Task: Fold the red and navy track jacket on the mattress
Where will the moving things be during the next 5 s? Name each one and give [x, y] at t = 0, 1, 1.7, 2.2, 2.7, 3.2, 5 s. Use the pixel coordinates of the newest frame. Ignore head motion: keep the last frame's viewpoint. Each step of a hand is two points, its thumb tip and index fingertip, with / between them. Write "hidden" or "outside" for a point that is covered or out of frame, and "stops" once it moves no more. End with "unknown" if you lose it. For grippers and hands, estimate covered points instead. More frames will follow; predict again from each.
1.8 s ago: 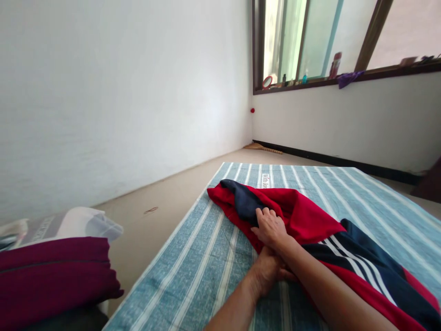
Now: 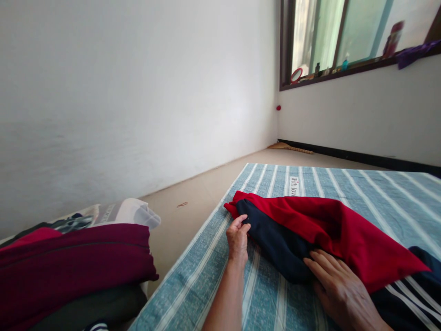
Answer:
red and navy track jacket: [338, 241] [343, 243] [344, 243] [346, 242] [345, 244] [359, 246] [371, 280]
left hand: [251, 224]/[247, 215] [247, 220]/[247, 220] [218, 218]/[222, 219] [191, 211]/[191, 216] [205, 222]/[200, 225] [248, 229]/[244, 232] [230, 220]/[225, 214]
right hand: [320, 276]/[303, 262] [321, 273]/[303, 260] [321, 273]/[303, 260] [320, 271]/[303, 265] [320, 271]/[303, 264] [325, 239]/[316, 238] unknown

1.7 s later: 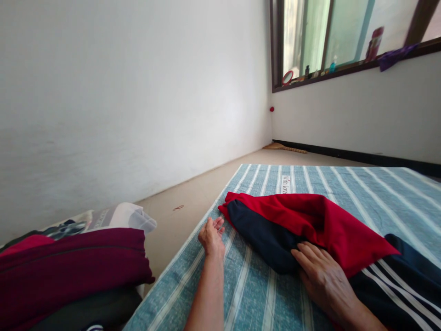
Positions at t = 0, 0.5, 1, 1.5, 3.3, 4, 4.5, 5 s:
red and navy track jacket: [327, 234] [330, 234] [328, 235] [338, 236] [349, 267] [331, 287] [335, 289] [313, 283]
left hand: [212, 218]/[216, 219] [185, 213]/[186, 217] [199, 223]/[194, 226] [241, 228]/[236, 230] [222, 219]/[217, 214] [215, 233]/[212, 231] [242, 257]/[239, 240] [218, 239]/[212, 227]
right hand: [307, 263]/[291, 253] [306, 263]/[291, 258] [307, 262]/[291, 257] [308, 231]/[301, 231] unknown

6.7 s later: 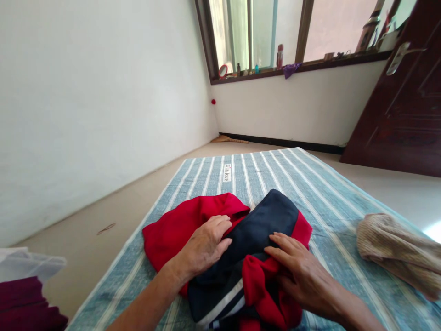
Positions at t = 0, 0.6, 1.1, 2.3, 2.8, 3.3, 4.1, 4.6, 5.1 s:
red and navy track jacket: [234, 253] [228, 257] [229, 260] [184, 235] [213, 201] [229, 183] [243, 193] [239, 195] [237, 191]
left hand: [232, 242]/[236, 234] [208, 211]/[198, 224] [249, 239]/[247, 201] [71, 211]/[100, 187] unknown
right hand: [289, 272]/[265, 252] [310, 240]/[302, 231] [246, 168]/[240, 173] [265, 267]/[255, 248] unknown

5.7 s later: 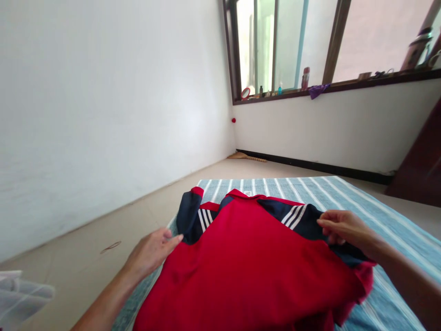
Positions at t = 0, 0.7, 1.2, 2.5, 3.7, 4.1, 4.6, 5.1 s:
red and navy track jacket: [255, 262] [259, 242] [257, 242] [258, 259] [270, 305] [270, 311] [272, 314] [271, 310]
left hand: [184, 238]/[177, 245] [199, 182]/[195, 182] [194, 222]/[191, 220] [176, 262]/[178, 248] outside outside outside outside
right hand: [314, 222]/[318, 229] [302, 175]/[306, 177] [314, 209]/[315, 207] [343, 256]/[340, 252] outside outside outside outside

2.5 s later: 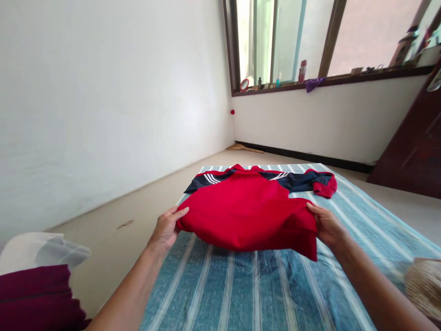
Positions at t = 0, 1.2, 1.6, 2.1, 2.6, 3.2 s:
red and navy track jacket: [247, 210] [253, 233] [252, 236] [253, 235] [253, 235] [249, 234]
left hand: [192, 211]/[192, 205] [184, 273]/[180, 262] [190, 281]/[188, 271] [192, 265]/[192, 252] [193, 262]/[193, 251] [180, 287]/[176, 291]
right hand: [301, 207]/[300, 206] [325, 283]/[322, 259] [324, 293]/[322, 270] [281, 310]/[267, 307] [256, 324]/[249, 316] outside

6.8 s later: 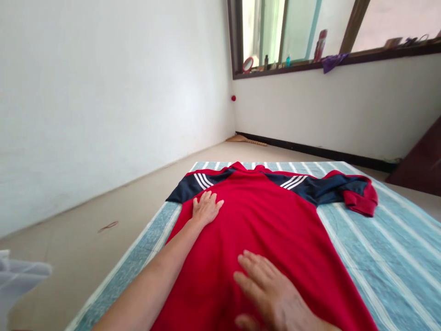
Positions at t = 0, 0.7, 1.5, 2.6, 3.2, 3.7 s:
red and navy track jacket: [255, 244] [251, 232] [244, 233] [247, 226] [249, 242] [249, 242]
left hand: [221, 202]/[217, 196] [237, 191]/[237, 189] [239, 191]/[231, 185] [235, 186]/[224, 182] [225, 192]/[219, 185] [210, 208]/[205, 200]
right hand: [236, 303]/[230, 274] [246, 181]/[244, 180] [231, 171]/[230, 165] [261, 178]/[261, 173] [276, 194]/[274, 188] [293, 221]/[291, 207]

